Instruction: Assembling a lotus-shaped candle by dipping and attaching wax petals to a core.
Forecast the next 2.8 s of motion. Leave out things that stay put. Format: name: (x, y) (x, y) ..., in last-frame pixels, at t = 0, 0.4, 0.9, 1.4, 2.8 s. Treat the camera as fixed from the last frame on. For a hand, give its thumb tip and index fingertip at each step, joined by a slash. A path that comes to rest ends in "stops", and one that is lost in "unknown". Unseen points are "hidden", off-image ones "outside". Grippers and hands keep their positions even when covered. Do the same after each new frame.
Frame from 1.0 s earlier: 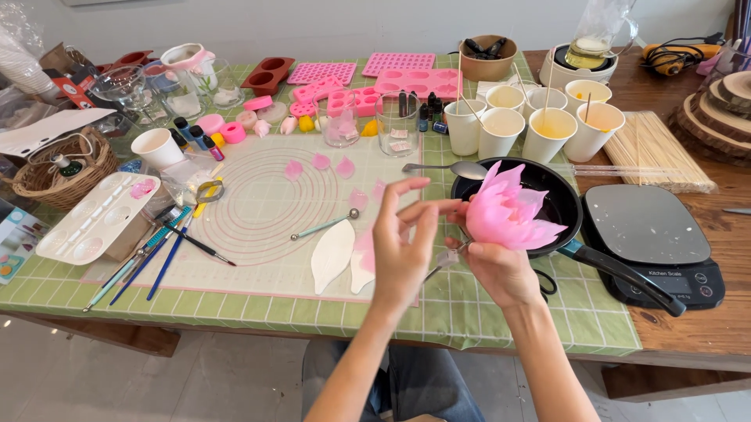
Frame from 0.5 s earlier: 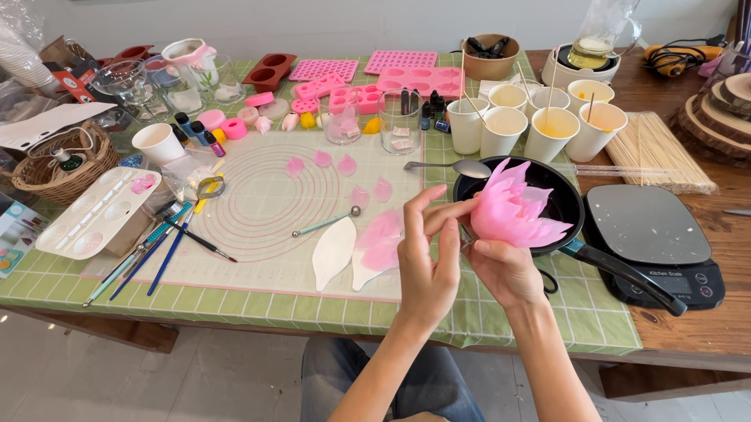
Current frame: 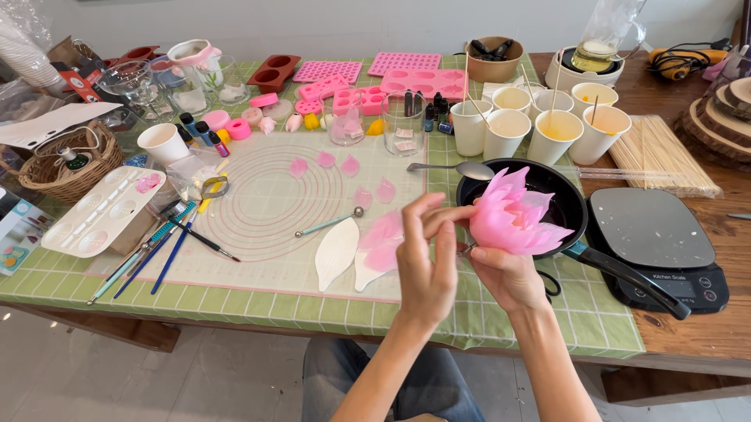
pink wax lotus candle: (514, 217) (510, 216) (493, 221) (469, 221) (495, 241)
left hand: (448, 223)/(442, 199) (442, 227)/(433, 198) (424, 222)/(416, 203) (459, 265)/(415, 188) (465, 294)/(467, 273)
right hand: (477, 251)/(475, 205) (463, 248)/(477, 200) (446, 247)/(461, 211) (448, 256)/(461, 222) (459, 273)/(470, 217)

